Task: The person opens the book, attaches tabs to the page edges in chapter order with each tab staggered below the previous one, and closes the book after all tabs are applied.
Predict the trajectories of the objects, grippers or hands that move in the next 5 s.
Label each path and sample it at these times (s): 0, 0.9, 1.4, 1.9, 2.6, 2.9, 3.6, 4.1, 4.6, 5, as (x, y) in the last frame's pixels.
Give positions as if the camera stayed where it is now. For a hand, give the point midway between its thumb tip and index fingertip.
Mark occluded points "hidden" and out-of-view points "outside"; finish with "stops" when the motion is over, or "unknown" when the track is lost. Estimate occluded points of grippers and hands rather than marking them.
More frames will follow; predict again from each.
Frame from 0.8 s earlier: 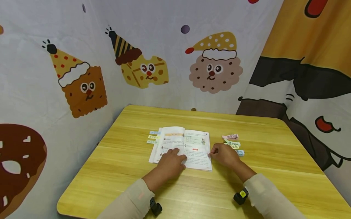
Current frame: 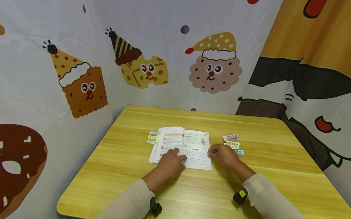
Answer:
pink illustrated paperback book: (182, 148) (182, 148) (182, 148) (182, 148) (181, 147) (181, 147) (185, 145) (190, 146) (192, 144) (192, 144)
pink paper index tab: (210, 155) hidden hidden hidden (217, 154) stops
left hand: (186, 164) (186, 163) (186, 163) (186, 164) (182, 164) (177, 161) (171, 154) (180, 158) (192, 157) (192, 160)
right hand: (210, 155) (210, 157) (210, 159) (209, 167) (209, 175) (209, 175) (209, 174) stops

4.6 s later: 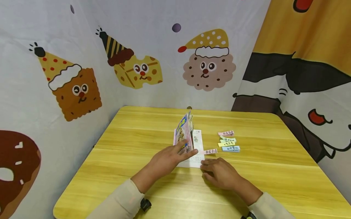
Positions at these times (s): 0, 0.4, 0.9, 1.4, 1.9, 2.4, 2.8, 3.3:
left hand: (188, 156) (188, 159) (185, 167) stops

